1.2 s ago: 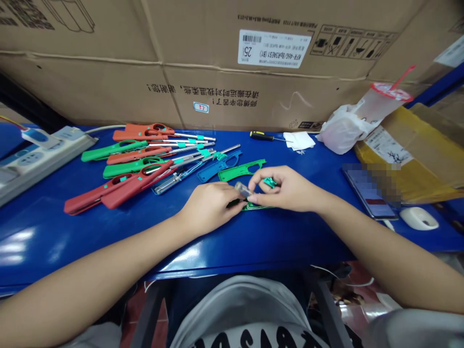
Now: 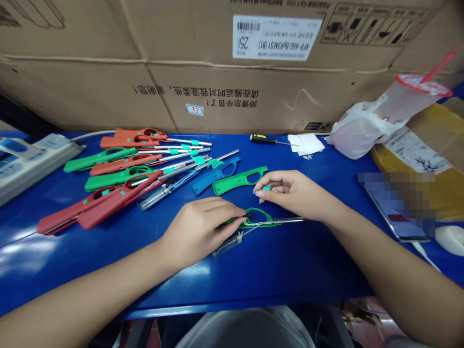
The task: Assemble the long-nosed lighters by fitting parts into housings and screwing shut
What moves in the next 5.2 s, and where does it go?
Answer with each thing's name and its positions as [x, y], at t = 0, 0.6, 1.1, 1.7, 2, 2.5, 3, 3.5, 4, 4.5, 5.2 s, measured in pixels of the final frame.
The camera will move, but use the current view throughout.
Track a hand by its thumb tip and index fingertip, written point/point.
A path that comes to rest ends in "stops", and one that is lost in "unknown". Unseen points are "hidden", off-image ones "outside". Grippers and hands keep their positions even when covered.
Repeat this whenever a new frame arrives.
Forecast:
teal lighter trigger: [266, 189] [258, 206] [258, 214] [259, 216] [262, 218] [266, 221] [268, 219] [270, 222] [262, 212] [258, 207] [258, 207]
left hand: [244, 223]/[250, 217] [245, 223]/[251, 218] [247, 222]/[251, 221] [246, 221]/[257, 219] [244, 228]/[259, 219] [244, 234]/[260, 220] [244, 230]/[261, 217] [245, 231]/[262, 220] [240, 223]/[255, 211] [238, 221]/[253, 208] [237, 220]/[255, 208]
right hand: [255, 193]/[255, 194] [259, 213]/[258, 206] [258, 218]/[254, 212] [256, 217]/[253, 212] [257, 218]/[256, 215] [266, 221]/[260, 217] [267, 220]/[261, 214] [266, 219]/[263, 214] [270, 210]/[266, 209] [272, 216]/[273, 219] [273, 217]/[273, 221]

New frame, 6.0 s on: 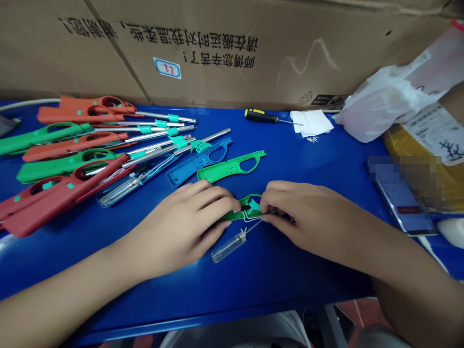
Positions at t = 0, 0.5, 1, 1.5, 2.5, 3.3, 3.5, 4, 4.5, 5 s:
left hand: [227, 221]/[240, 214] [229, 223]/[240, 206] [229, 224]/[238, 208] [239, 214]/[243, 209] [240, 216]/[244, 214] [239, 220]/[249, 215] [238, 220]/[249, 215] [231, 219]/[242, 212] stops
right hand: [269, 213]/[272, 222] [272, 209]/[275, 222] [272, 206]/[274, 220] [261, 205]/[266, 209] [262, 212]/[260, 212] [254, 201]/[259, 210] [253, 202]/[261, 213] [261, 206]/[269, 220] [266, 213]/[268, 223] [266, 212]/[270, 223]

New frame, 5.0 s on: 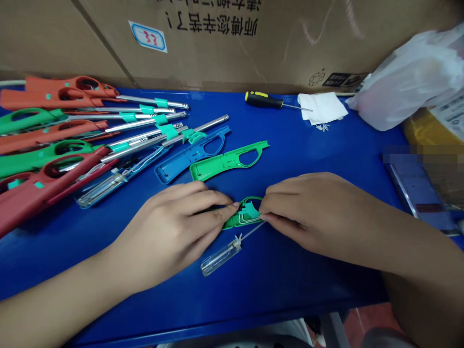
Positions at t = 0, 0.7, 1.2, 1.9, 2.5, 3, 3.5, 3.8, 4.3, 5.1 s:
clear fuel tank: [220, 258] [220, 258] [220, 258] [220, 258] [220, 258] [220, 258] [220, 258] [223, 262] [211, 247] [210, 226]
left hand: [225, 223]/[242, 214] [222, 223]/[251, 212] [224, 223]/[250, 203] [219, 223]/[250, 214] [241, 226]/[246, 211] [236, 216]/[242, 200] [239, 214]/[246, 192] [232, 261]/[215, 245] [208, 258]/[207, 250] [203, 233]/[215, 227]
right hand: [269, 213]/[272, 225] [260, 215]/[266, 224] [255, 216]/[260, 218] [267, 196]/[267, 193] [252, 215]/[258, 210] [257, 213]/[251, 205] [262, 211]/[250, 201] [264, 218]/[252, 212] [261, 230]/[252, 219] [257, 227]/[265, 223]

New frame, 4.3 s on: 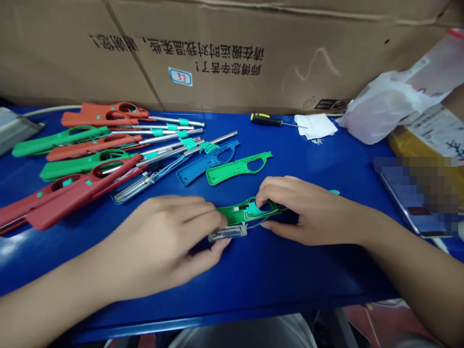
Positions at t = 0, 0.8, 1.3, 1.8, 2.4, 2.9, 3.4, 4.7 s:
clear fuel tank: [227, 233] [225, 218] [229, 217] [234, 215] [236, 216] [228, 217] [229, 217] [232, 216]
left hand: [225, 241]/[223, 237] [219, 224]/[229, 220] [226, 226]/[235, 217] [221, 221]/[238, 216] [229, 223]/[236, 218] [232, 223]/[240, 215] stops
right hand: [268, 225]/[260, 214] [265, 221]/[271, 219] [266, 218]/[273, 218] [265, 220]/[274, 218] [265, 219]/[273, 217] [265, 219]/[272, 217] [263, 217]/[266, 209] [252, 209]/[254, 205]

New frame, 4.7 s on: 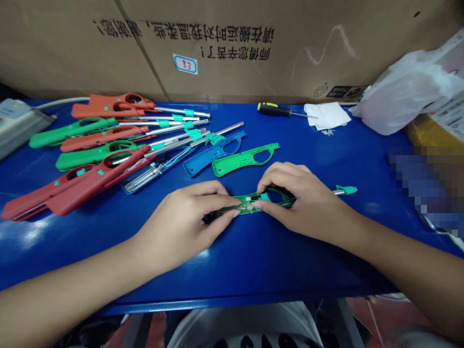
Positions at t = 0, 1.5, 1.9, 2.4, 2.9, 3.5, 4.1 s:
green lighter housing with metal nozzle: [251, 203] [263, 201] [261, 202] [259, 202] [259, 202] [258, 202] [257, 198]
left hand: [236, 213]/[247, 207] [238, 226]/[266, 205] [227, 218]/[265, 210] [226, 218]/[266, 210] [224, 218]/[267, 211] [223, 218]/[265, 210] [231, 217]/[262, 205]
right hand: [258, 200]/[260, 196] [276, 192]/[276, 190] [291, 202]/[292, 209] [292, 201]/[293, 208] [295, 202]/[295, 210] [299, 198]/[296, 204] [290, 196]/[290, 197]

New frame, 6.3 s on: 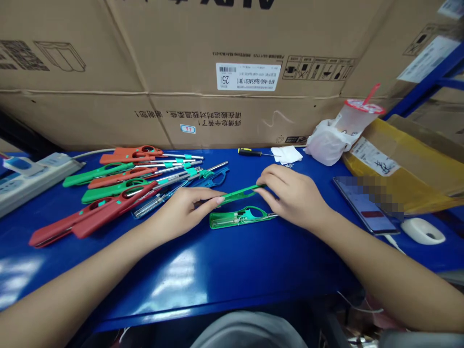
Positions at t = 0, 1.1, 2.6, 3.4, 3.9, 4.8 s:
green lighter cover half: [238, 194] [241, 213] [240, 217] stops
left hand: [226, 201]/[231, 199] [228, 224]/[238, 213] [228, 229]/[237, 215] [228, 228]/[237, 216] [226, 227]/[234, 215] [228, 232]/[234, 219]
right hand: [260, 187]/[259, 189] [253, 222]/[247, 210] [255, 222]/[248, 212] [253, 222]/[247, 213] [253, 221]/[247, 211] [254, 225]/[246, 210]

